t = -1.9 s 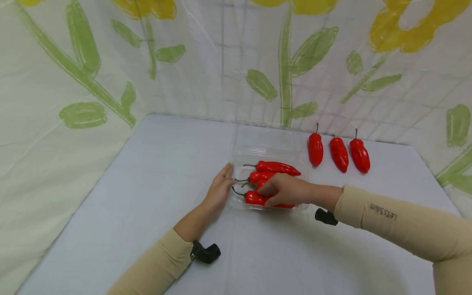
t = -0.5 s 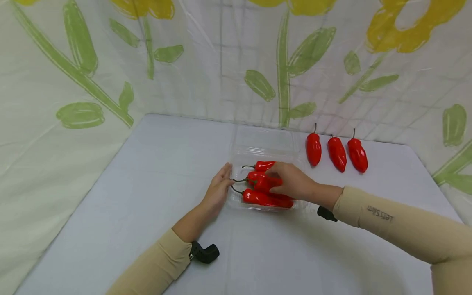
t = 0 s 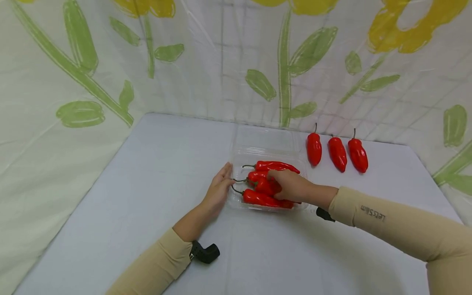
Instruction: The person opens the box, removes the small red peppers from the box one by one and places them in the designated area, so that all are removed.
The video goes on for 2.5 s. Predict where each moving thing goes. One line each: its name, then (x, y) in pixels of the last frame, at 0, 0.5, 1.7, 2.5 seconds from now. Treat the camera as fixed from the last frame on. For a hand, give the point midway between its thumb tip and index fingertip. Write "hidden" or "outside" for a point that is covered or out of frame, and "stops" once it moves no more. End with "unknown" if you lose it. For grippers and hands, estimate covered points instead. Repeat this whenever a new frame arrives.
red pepper: (273, 186) (274, 185) (302, 168) (336, 155)
right hand: (267, 191) (266, 189) (301, 163) (335, 148)

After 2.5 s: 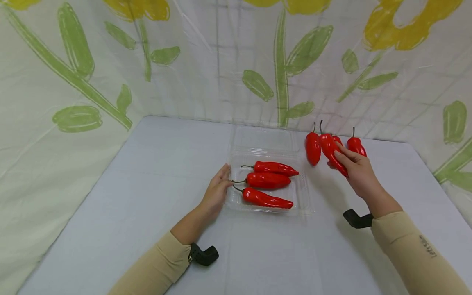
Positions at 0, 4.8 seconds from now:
red pepper: (334, 154) (377, 156)
right hand: (333, 148) (368, 127)

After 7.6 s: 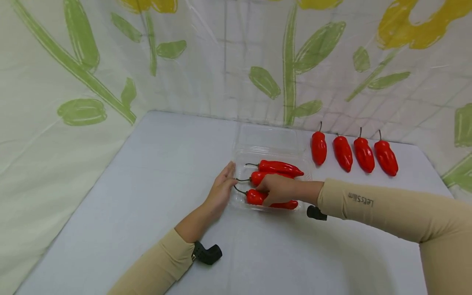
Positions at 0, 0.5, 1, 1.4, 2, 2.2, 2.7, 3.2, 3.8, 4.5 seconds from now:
red pepper: (271, 200) (272, 199) (274, 190) (286, 185) (310, 189) (317, 190) (335, 188) (334, 191) (328, 195) (328, 196)
right hand: (255, 202) (255, 200) (255, 186) (271, 176) (302, 173) (311, 173) (334, 172) (331, 179) (324, 186) (324, 186)

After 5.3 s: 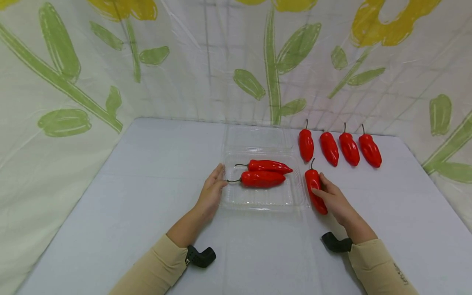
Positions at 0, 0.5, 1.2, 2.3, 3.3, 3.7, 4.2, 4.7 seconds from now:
red pepper: (263, 179) (263, 179) (263, 179) (263, 179) (259, 187) (261, 186) (267, 180) (287, 179)
right hand: (312, 180) (313, 179) (310, 157) (260, 174) (248, 184) (248, 184) (252, 175) (274, 166)

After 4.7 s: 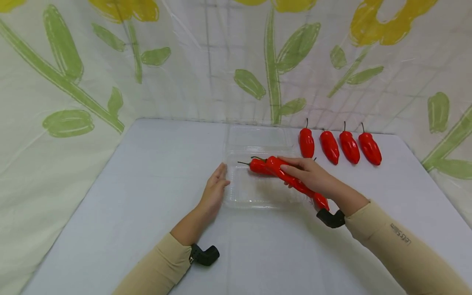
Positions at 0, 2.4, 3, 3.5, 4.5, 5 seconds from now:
red pepper: (289, 175) (348, 188) (349, 190) (347, 196) stops
right hand: (276, 165) (344, 174) (345, 174) unknown

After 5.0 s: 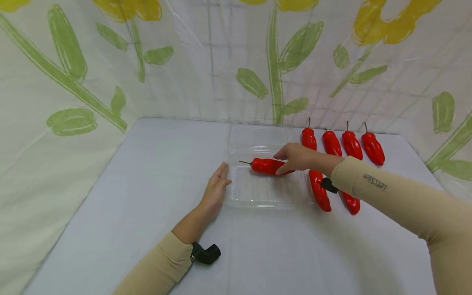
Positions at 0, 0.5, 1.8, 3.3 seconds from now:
red pepper: (271, 166) (268, 171) (262, 172) (307, 172)
right hand: (272, 165) (264, 174) (250, 172) (304, 172)

